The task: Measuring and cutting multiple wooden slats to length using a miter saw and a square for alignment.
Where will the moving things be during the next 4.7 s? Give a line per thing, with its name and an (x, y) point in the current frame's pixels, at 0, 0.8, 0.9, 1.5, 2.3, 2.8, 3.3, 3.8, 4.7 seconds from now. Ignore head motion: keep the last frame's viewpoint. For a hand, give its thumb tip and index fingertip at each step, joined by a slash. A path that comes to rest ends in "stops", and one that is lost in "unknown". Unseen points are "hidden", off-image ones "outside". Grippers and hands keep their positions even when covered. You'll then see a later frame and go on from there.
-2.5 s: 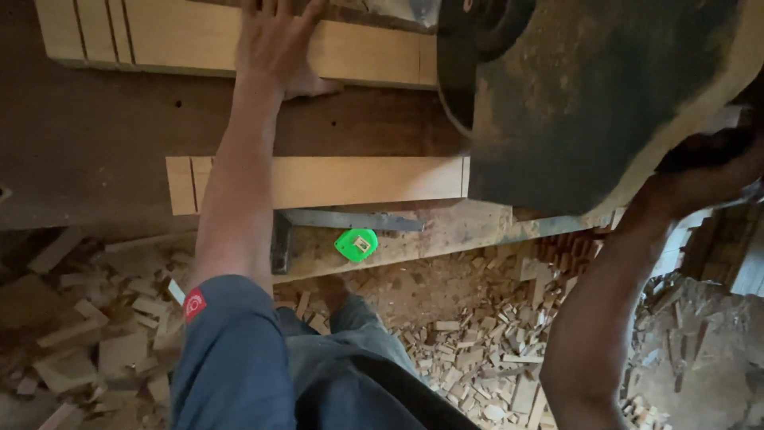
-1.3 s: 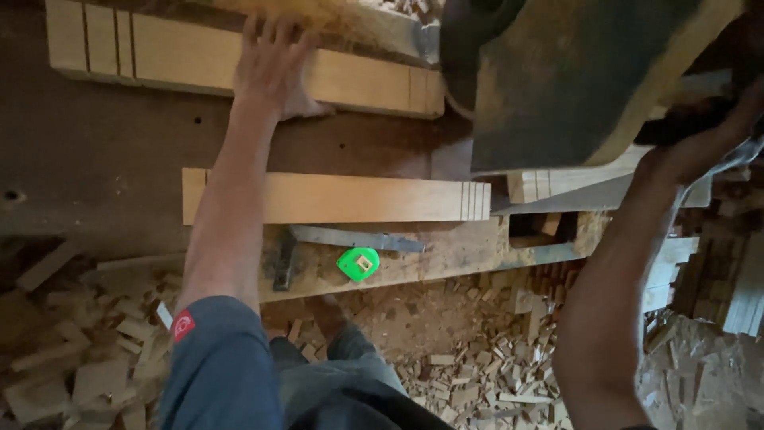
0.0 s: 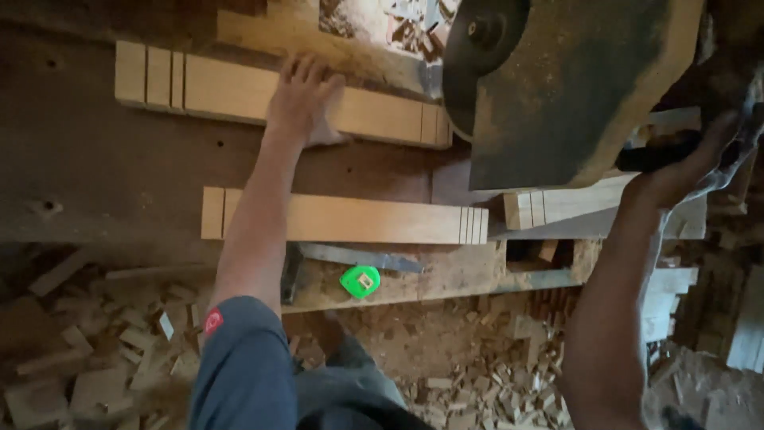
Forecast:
grooved wooden slat: (281, 97) (280, 96) (281, 99) (303, 102) (292, 96) (302, 96) (293, 130) (291, 101) (289, 100)
circular saw head with dark guard: (567, 86) (573, 106) (570, 82) (570, 79) (576, 126) (577, 49) (569, 62) (565, 91) (572, 96)
left hand: (339, 137)/(339, 76) (346, 141)/(340, 77) (348, 140)/(349, 77) (363, 141)/(362, 89) (376, 138)/(362, 73) (370, 135)/(361, 80) (371, 172)/(380, 129) (362, 142)/(364, 61) (367, 145)/(363, 78)
right hand: (727, 118)/(761, 112) (723, 173)/(742, 161) (725, 133)/(738, 125) (722, 115)/(754, 105) (718, 206)/(744, 188) (731, 75)/(726, 85) (724, 36)/(707, 42) (729, 119)/(749, 100) (720, 156)/(723, 142)

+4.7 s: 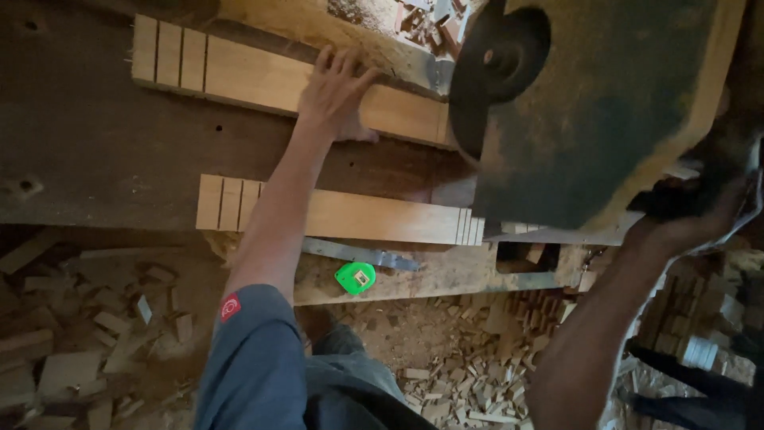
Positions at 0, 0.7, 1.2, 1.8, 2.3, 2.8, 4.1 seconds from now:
grooved wooden slat: (298, 88) (289, 87) (289, 86) (292, 86) (285, 83) (284, 83) outside
circular saw head with dark guard: (591, 110) (590, 111) (594, 141) (598, 68) (597, 100) (599, 132) (581, 75)
left hand: (376, 142)/(378, 72) (361, 135)/(367, 72) (362, 132)/(366, 70) (354, 124)/(364, 69) (361, 134)/(356, 62) (360, 131)/(357, 60) (104, 164)/(81, 112)
right hand: (733, 183)/(736, 169) (737, 177)/(758, 163) (722, 247)/(738, 236) (753, 117)/(754, 119) (746, 167)/outside (715, 233)/(729, 224) (673, 141)/(666, 138)

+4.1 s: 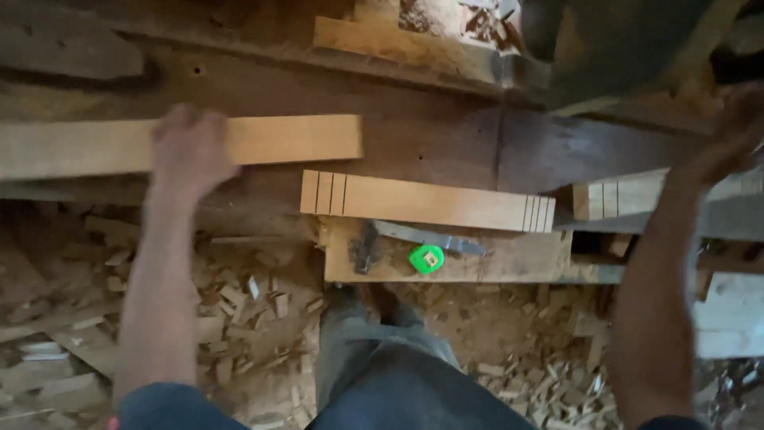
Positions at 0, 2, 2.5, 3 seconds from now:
circular saw head with dark guard: (633, 50) (724, 367) stops
right hand: (760, 107)/(755, 104) (465, 394)/(465, 393) outside (580, 422)/(572, 416)

